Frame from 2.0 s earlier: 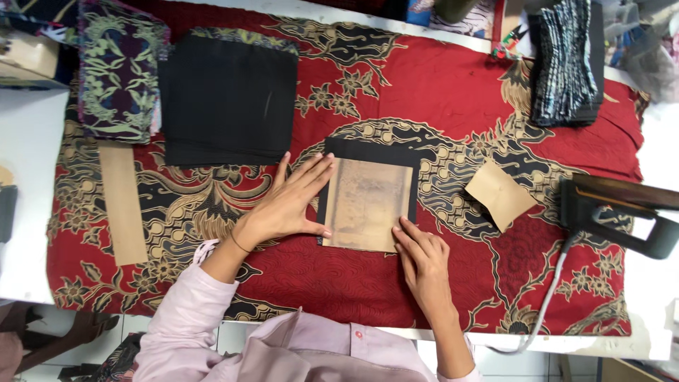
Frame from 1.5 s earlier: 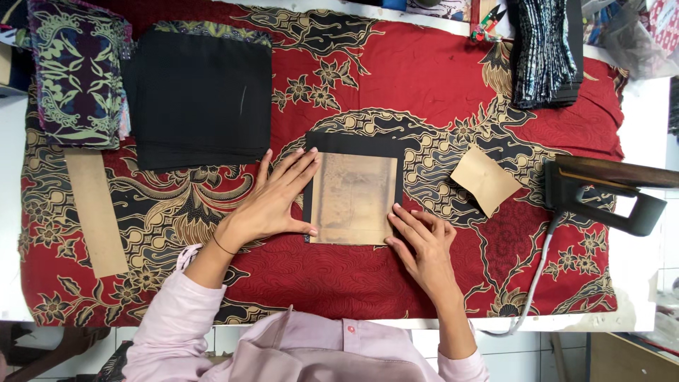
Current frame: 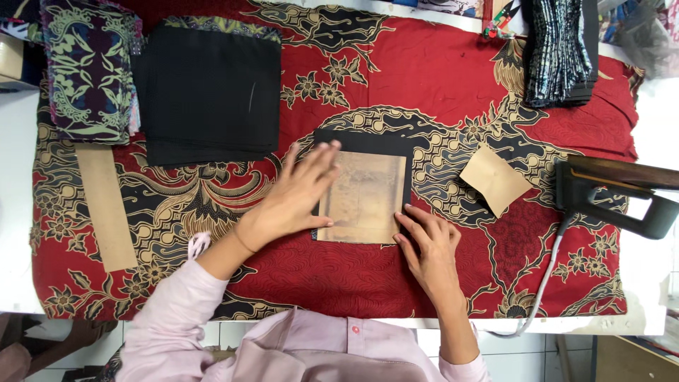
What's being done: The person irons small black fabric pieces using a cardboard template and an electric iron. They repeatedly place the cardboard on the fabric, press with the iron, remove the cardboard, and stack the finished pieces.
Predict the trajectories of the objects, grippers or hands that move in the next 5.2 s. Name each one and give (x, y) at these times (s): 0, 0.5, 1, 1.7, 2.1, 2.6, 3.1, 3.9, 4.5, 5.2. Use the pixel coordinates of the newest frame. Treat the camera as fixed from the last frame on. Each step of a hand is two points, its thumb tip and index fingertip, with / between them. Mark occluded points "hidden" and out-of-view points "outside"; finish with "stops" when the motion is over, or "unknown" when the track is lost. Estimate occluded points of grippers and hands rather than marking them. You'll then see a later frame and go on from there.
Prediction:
electric iron: (619, 195) (619, 195) (619, 195) (455, 254) (414, 253) (410, 199) (412, 249) (612, 164) (603, 166) (603, 166)
small cardboard pressing pad: (494, 180) (494, 180) (494, 180) (494, 180) (494, 180) (494, 180) (494, 180) (494, 180) (433, 213) (398, 151)
left hand: (330, 226)/(340, 164) (389, 210)/(411, 198) (377, 223)/(397, 217) (377, 222)/(396, 219) (371, 217)/(385, 207) (358, 224)/(377, 178) (364, 206)/(404, 174) (369, 204)/(398, 183) (368, 207)/(395, 184) (358, 230)/(384, 165)
right hand: (397, 237)/(399, 214) (394, 238)/(411, 230) (478, 236)/(510, 237) (472, 239)/(491, 247) (426, 239)/(450, 250) (423, 187)/(448, 197) (418, 231)/(444, 237) (604, 178)/(612, 176) (448, 244)/(423, 210) (410, 167)/(385, 148)

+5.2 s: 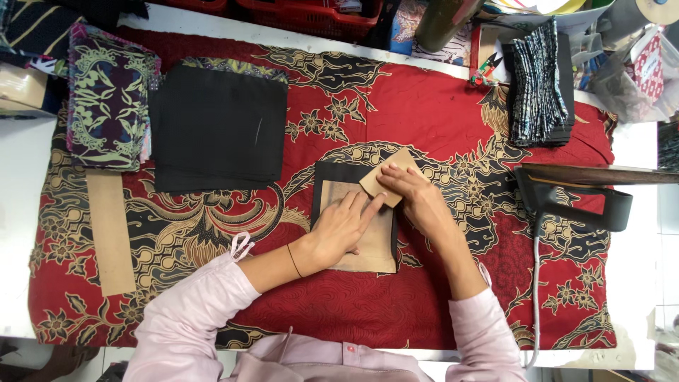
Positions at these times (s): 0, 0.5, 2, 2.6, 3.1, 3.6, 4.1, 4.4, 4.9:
electric iron: (578, 193) (578, 193) (578, 193) (578, 193) (578, 193) (470, 258) (337, 302) (331, 293) (331, 264)
small cardboard pressing pad: (393, 177) (472, 169) stops
black fabric piece with patterned trim: (342, 173) (342, 173) (353, 172) (359, 173) (360, 175) (352, 181) (345, 183) (345, 184) (351, 186)
left hand: (356, 253)/(380, 190) (324, 246)/(338, 184) (311, 252)/(312, 227) (315, 258)/(321, 219) (313, 254)/(328, 206) (313, 253)/(335, 204) (313, 247)/(332, 202) (316, 212)/(330, 205) (322, 184)/(332, 185)
right hand: (405, 193)/(381, 174) (363, 241)/(364, 210) (336, 256)/(331, 219) (336, 256)/(334, 220) (557, 228)/(605, 242) (487, 247)/(512, 249) (345, 306)/(366, 293) (338, 290)/(363, 289) (332, 254)/(356, 257)

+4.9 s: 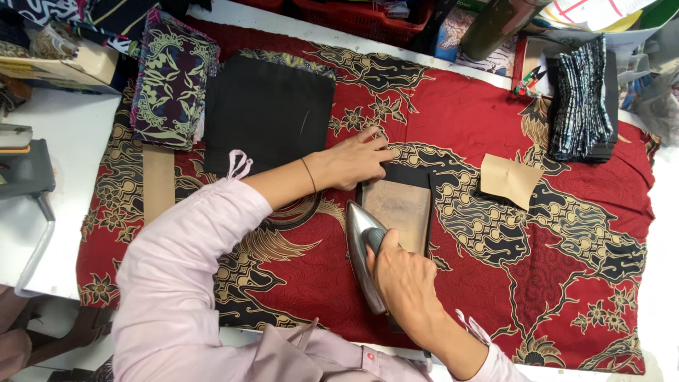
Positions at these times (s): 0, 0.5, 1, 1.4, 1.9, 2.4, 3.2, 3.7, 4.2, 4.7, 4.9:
electric iron: (371, 253) (371, 234) (381, 206) (405, 221) (634, 218) (634, 225) stops
small cardboard pressing pad: (510, 180) (510, 180) (510, 180) (510, 180) (510, 180) (508, 169) (364, 197) (500, 150) (517, 163) stops
black fabric piece with patterned trim: (405, 176) (410, 170) (410, 170) (410, 170) (410, 170) (410, 170) (410, 170) (410, 170) (434, 163) (438, 157) (444, 155)
left hand: (361, 180)/(370, 182) (391, 156)/(389, 154) (341, 200)/(350, 191) (349, 238)/(362, 224) (378, 238)/(386, 228) (390, 255)/(393, 242) (399, 259)/(396, 247) (398, 245)/(411, 232) (425, 207)/(442, 198) (422, 215)/(429, 201) (423, 215)/(430, 200)
right hand: (368, 246)/(391, 251) (369, 219)/(391, 226) (376, 186)/(400, 191) (410, 200)/(437, 194) (649, 236)/(662, 241) (511, 190)/(500, 157) (375, 214)/(352, 202) (492, 167)/(493, 140) (440, 185)/(451, 177) (439, 175)/(445, 166) (445, 181)/(453, 172)

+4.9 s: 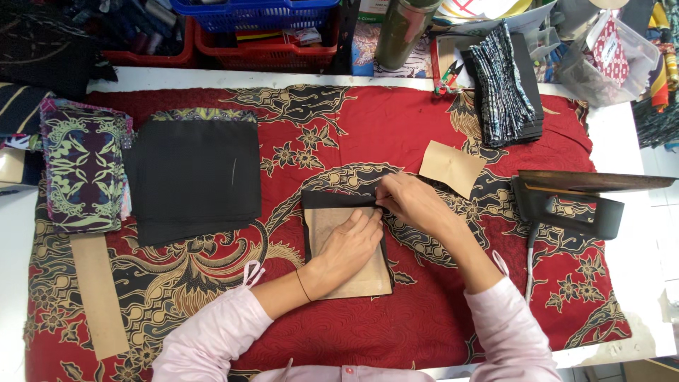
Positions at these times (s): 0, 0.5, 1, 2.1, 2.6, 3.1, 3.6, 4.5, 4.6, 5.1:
electric iron: (575, 199) (575, 199) (575, 199) (410, 223) (435, 230) (435, 230) (435, 230) (435, 230) (435, 230) (386, 209)
black fabric piece with patterned trim: (342, 199) (342, 205) (343, 210) (325, 220) (317, 223) (298, 219) (290, 219) (310, 220) (306, 221) (315, 222)
left hand: (370, 240)/(375, 223) (366, 240)/(374, 219) (368, 255)/(376, 224) (360, 256)/(360, 249) (299, 236)/(291, 226) (302, 241)/(296, 217) (301, 240)/(301, 219) (299, 244)/(297, 219) (301, 245)/(299, 223) (302, 246)/(299, 232)
right hand: (381, 203)/(386, 194) (387, 216)/(383, 198) (410, 231)/(408, 215) (395, 227)/(423, 216) (350, 245)/(344, 223) (316, 222)/(316, 193) (303, 204)/(307, 196) (312, 243)/(299, 222) (318, 244)/(315, 224) (356, 211)/(391, 198)

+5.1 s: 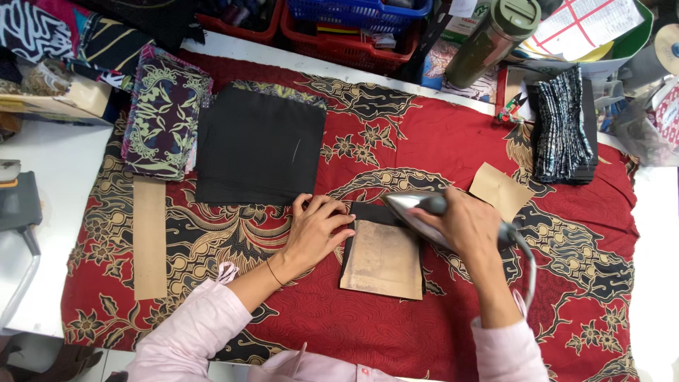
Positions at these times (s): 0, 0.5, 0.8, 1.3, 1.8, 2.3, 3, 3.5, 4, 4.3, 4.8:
electric iron: (433, 216) (392, 200) (392, 208) (457, 242) (610, 240) stops
square cardboard template: (382, 259) (382, 259) (382, 259) (382, 259) (382, 259) (382, 259) (382, 259) (382, 259) (383, 261) (501, 225) (505, 210)
small cardboard pressing pad: (501, 191) (501, 191) (501, 191) (501, 191) (501, 191) (446, 189) (393, 213) (472, 226) (573, 267) stops
black fabric piece with patterned trim: (373, 213) (391, 216) (391, 216) (391, 216) (391, 216) (391, 216) (391, 216) (391, 216) (391, 216) (391, 216) (386, 248)
left hand: (352, 234)/(350, 220) (352, 233)/(349, 224) (354, 233)/(346, 218) (353, 234)/(353, 217) (353, 232)/(356, 205) (354, 235)/(346, 201) (352, 235)/(345, 201) (351, 233)/(360, 207) (350, 225)/(360, 209) (346, 246)/(347, 235) (334, 276)/(346, 271)
right hand: (410, 212)/(446, 206) (371, 209)/(403, 193) (371, 221)/(403, 204) (449, 241)/(475, 231) (554, 268)/(596, 277) (461, 213)/(446, 183) (399, 227)/(381, 198) (466, 254)/(466, 217) (430, 307)/(414, 289) (526, 289)/(529, 275) (419, 296)/(420, 280)

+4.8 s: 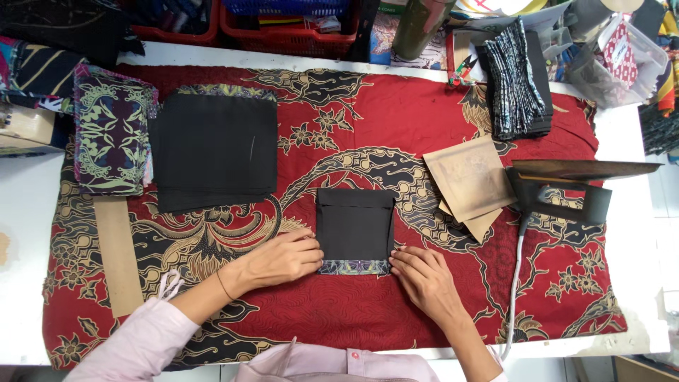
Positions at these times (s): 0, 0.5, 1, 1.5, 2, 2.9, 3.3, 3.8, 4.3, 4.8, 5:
electric iron: (568, 189) (568, 189) (568, 189) (568, 189) (568, 189) (571, 187) (566, 186) (570, 188) (544, 218) (411, 256) (408, 271)
black fabric piece with patterned trim: (355, 231) (360, 184) (357, 127) stops
black fabric piece with patterned trim: (216, 147) (216, 147) (216, 147) (216, 147) (216, 147) (232, 145) (228, 148) (230, 153) (372, 263) (345, 255) (344, 254)
left hand: (306, 266)/(318, 260) (328, 157)/(323, 155) (322, 91)/(317, 89) (360, 126)/(352, 85) (284, 105)/(291, 92) (234, 93)/(226, 93) (231, 98)/(222, 95) (238, 100)/(231, 97) (362, 243)/(376, 237) (332, 212)/(332, 192) (330, 211)/(331, 192)
right hand: (393, 273)/(392, 258) (415, 185)/(414, 181) (392, 94)/(394, 89) (395, 91)/(407, 83) (437, 157)/(442, 144) (544, 219)/(585, 210) (547, 212)/(575, 210) (556, 209)/(569, 207) (548, 218)/(568, 219) (406, 250)/(434, 241) (400, 264)/(428, 254)

